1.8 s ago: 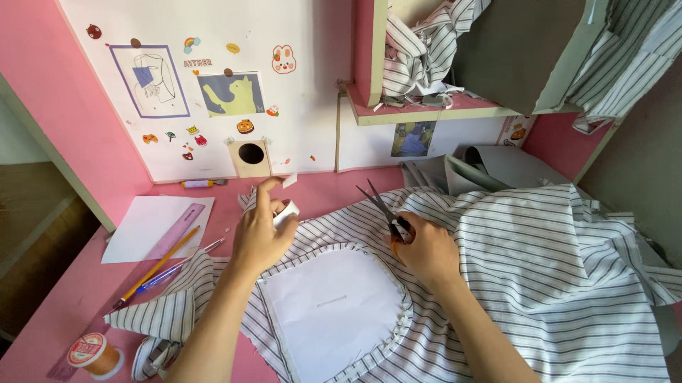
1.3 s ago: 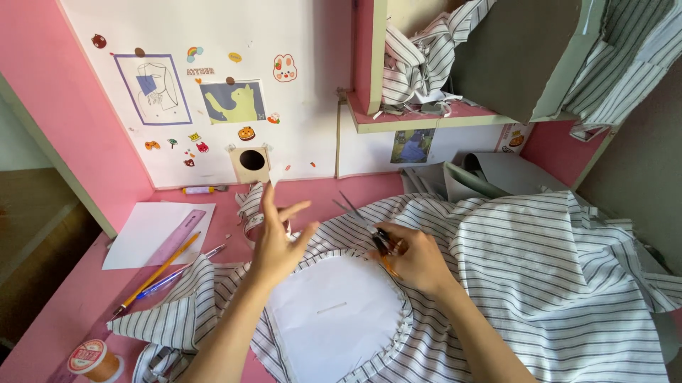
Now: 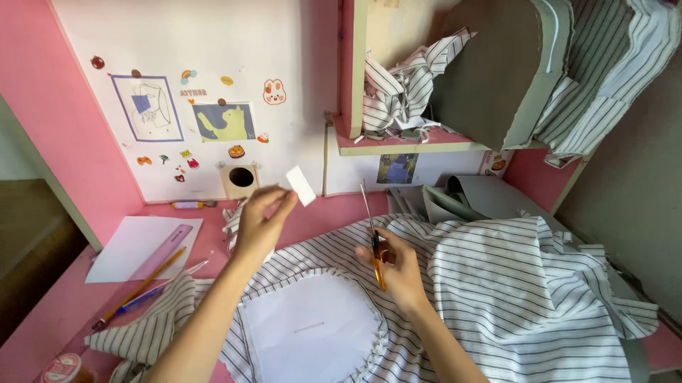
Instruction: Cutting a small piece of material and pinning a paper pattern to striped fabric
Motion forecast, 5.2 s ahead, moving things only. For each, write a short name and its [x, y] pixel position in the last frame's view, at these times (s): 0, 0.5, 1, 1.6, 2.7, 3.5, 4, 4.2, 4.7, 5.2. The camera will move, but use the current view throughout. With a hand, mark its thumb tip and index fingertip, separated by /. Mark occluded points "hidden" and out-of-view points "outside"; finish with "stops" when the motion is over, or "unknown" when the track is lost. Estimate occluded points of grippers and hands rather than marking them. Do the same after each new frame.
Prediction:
orange-handled scissors: [374, 240] [330, 273] [324, 275] [327, 278] [326, 278] [333, 272] [334, 272] [335, 273] [334, 268] [353, 256]
cut piece of white tape: [300, 185] [300, 228] [309, 235] [308, 235] [306, 239] [322, 245] [320, 244] [320, 244] [321, 240] [306, 223]
thin white tape strip: hidden hidden hidden hidden hidden hidden hidden hidden [340, 242] [328, 222]
left hand: [300, 195]/[298, 194] [301, 234]/[300, 245] [311, 243]/[305, 251] [313, 240]/[310, 248] [313, 239]/[306, 248] [324, 254]/[320, 259] [327, 245]/[322, 255] [320, 249]/[316, 257] [327, 256]/[331, 246] [316, 265]/[313, 230]
right hand: [355, 251]/[366, 233] [328, 287]/[325, 273] [319, 294]/[322, 276] [318, 291]/[326, 275] [320, 296]/[321, 293] [322, 289]/[323, 278] [319, 287]/[328, 281] [321, 287]/[331, 281] [328, 280]/[329, 288] [344, 266]/[341, 263]

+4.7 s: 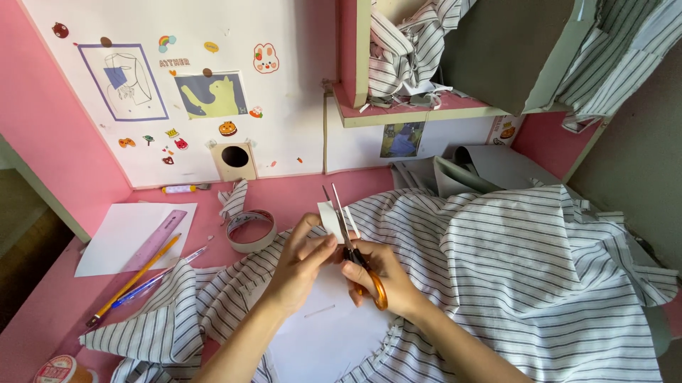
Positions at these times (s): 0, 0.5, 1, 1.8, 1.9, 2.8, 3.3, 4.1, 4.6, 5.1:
orange-handled scissors: [352, 251] [373, 236] [396, 229] [392, 233] stops
cut piece of white tape: [330, 220] [313, 202] [305, 200] [300, 189] [296, 188] [333, 209] [338, 213] [317, 195] [289, 196] [276, 199]
paper pattern with striped fabric edging: [322, 315] [322, 315] [322, 315] [329, 324] [328, 318] [315, 340] stops
thin white tape strip: [352, 221] [338, 200] [332, 202] [323, 204] [328, 208] [330, 246] [331, 269] [329, 261] hidden hidden
left hand: [338, 237]/[341, 225] [329, 248]/[321, 209] [318, 267]/[310, 202] [322, 249]/[307, 196] [324, 245]/[302, 196] [316, 270]/[335, 217] [318, 277]/[337, 226] [316, 266]/[325, 208] [321, 267]/[298, 205] [307, 271]/[281, 203]
right hand: [340, 262]/[341, 270] [356, 247]/[352, 243] [390, 248]/[402, 209] [343, 270]/[339, 245] [344, 268]/[342, 244] [339, 286]/[321, 263] [328, 279]/[316, 279] [341, 263]/[327, 274] [339, 270]/[324, 274] [344, 264]/[329, 267]

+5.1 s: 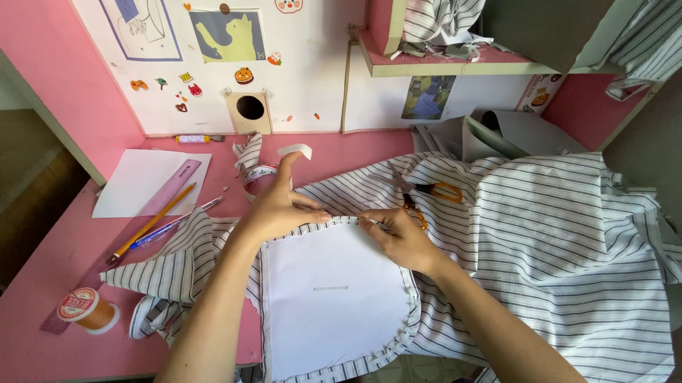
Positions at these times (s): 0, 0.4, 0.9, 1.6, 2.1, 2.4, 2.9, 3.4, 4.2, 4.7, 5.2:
orange-handled scissors: [416, 194] [416, 194] [416, 194] [415, 182] [414, 183] [411, 185] [394, 195] [418, 182] [393, 195] [367, 220] [369, 223]
cut piece of white tape: [296, 150] [312, 148] [323, 182] [350, 177] [371, 197] [370, 205] [364, 229] [370, 188] [339, 178] [322, 166] [332, 174]
left hand: [326, 226]/[301, 156] [330, 217]/[317, 154] [344, 228]/[326, 186] [341, 202]/[349, 185] [343, 216]/[363, 196] [340, 215]/[357, 203] [337, 215]/[348, 239] [333, 184]/[341, 186] [333, 183]/[330, 176] [325, 171]/[315, 166] [333, 180]/[324, 172]
right hand: [362, 222]/[347, 225] [369, 216]/[354, 218] [364, 214]/[360, 211] [386, 190]/[391, 184] [381, 208]/[390, 186] [379, 212]/[385, 191] [376, 229]/[372, 204] [384, 201]/[392, 186] [371, 206]/[371, 196] [349, 240]/[347, 213] [349, 243]/[346, 216]

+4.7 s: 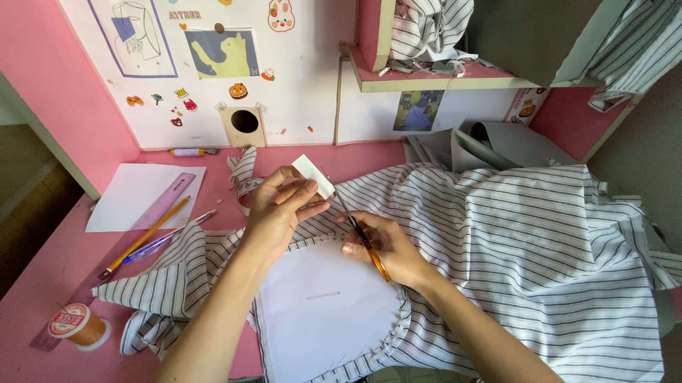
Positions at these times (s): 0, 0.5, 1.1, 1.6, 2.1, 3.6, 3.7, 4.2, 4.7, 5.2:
orange-handled scissors: [357, 230] [358, 233] [356, 232] [356, 232] [355, 232] [353, 224] [353, 223] [357, 233] [360, 233] [371, 218]
cut piece of white tape: [313, 177] [323, 185] [325, 184] [323, 186] [321, 190] [317, 198] [310, 190] [313, 183] stops
left hand: [316, 182]/[306, 177] [324, 190]/[316, 183] [325, 189]/[318, 183] [320, 183]/[315, 184] [310, 177]/[306, 172] [310, 182]/[314, 177] [297, 175]/[301, 170] [307, 182]/[273, 132] [305, 181]/[277, 138] [308, 183]/[289, 141]
right hand: [340, 249]/[339, 223] [340, 253]/[338, 226] [339, 247]/[341, 228] [339, 247]/[345, 231] [343, 249]/[347, 233] [342, 253]/[355, 214] [349, 256]/[357, 214] [345, 253]/[343, 248] [347, 247]/[340, 242] [352, 233]/[351, 217]

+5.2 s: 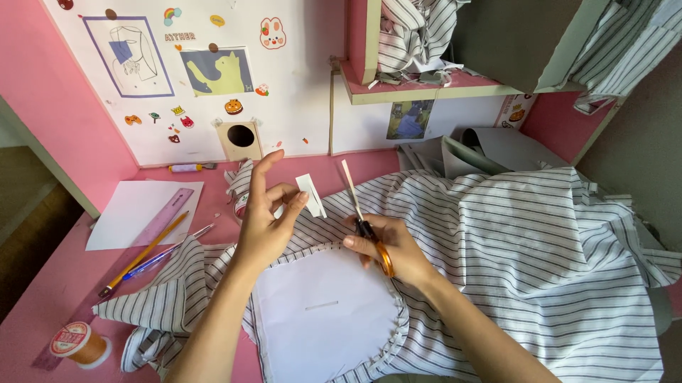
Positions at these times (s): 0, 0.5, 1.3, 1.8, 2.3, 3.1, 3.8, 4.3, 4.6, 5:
orange-handled scissors: [364, 227] [384, 213] [358, 237] [352, 245] [353, 247] [353, 243] [366, 225] [353, 238] [359, 222] [398, 209]
cut piece of white tape: [310, 196] [336, 219] [314, 211] [319, 215] [310, 212] [336, 223] [323, 230] [322, 163] [325, 175] [312, 164]
thin white tape strip: hidden hidden hidden hidden hidden hidden hidden hidden [345, 213] [318, 203]
left hand: [302, 195]/[282, 155] [330, 216]/[318, 173] [304, 197]/[306, 195] [308, 196]/[311, 196] [300, 191]/[304, 192] [329, 207]/[328, 206] [325, 239]/[319, 211] [325, 212]/[315, 176] [329, 216]/[319, 179] [304, 264]/[308, 174]
right hand: [346, 242]/[345, 226] [355, 227]/[362, 208] [341, 247]/[359, 267] [336, 259]/[336, 253] [336, 264]/[334, 255] [334, 257]/[337, 247] [358, 236]/[363, 216] [364, 248]/[358, 225] [371, 233]/[370, 211] [402, 221]/[404, 200]

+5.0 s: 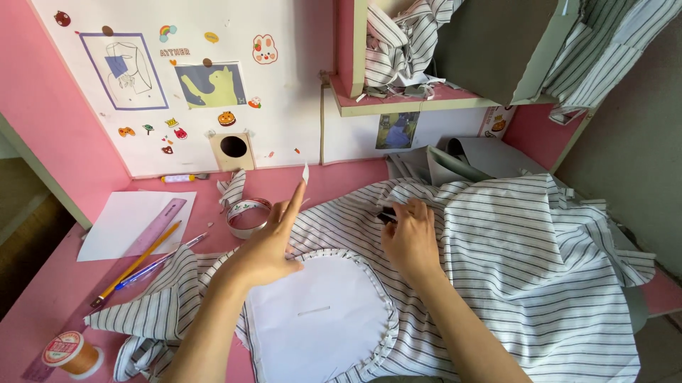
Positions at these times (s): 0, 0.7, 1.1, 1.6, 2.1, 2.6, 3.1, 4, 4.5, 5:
cut piece of white tape: [306, 172] [240, 147] [275, 153] [312, 179] [308, 183] [326, 178] [296, 155] [275, 155] [275, 173] [282, 168]
paper pattern with striped fabric edging: [317, 315] [322, 301] [325, 327] [328, 330] [326, 330] [327, 331] [328, 327] [328, 330] [330, 322] [334, 329]
thin white tape strip: [312, 210] [268, 195] [316, 217] [310, 260] [313, 260] hidden hidden hidden hidden hidden
left hand: [299, 269]/[302, 181] [286, 232]/[233, 152] [307, 231]/[272, 161] [315, 239]/[312, 179] [309, 249]/[312, 184] [315, 257]/[325, 182] [302, 253]/[290, 163] [301, 254]/[273, 162] [312, 243]/[267, 175] [323, 251]/[273, 177]
right hand: [393, 227]/[395, 206] [346, 245]/[347, 235] [350, 281]/[337, 259] [344, 285]/[329, 265] [330, 273]/[319, 267] [336, 263]/[327, 263] [342, 261]/[333, 262] [343, 263]/[335, 263] [341, 254]/[334, 254] [345, 251]/[339, 258]

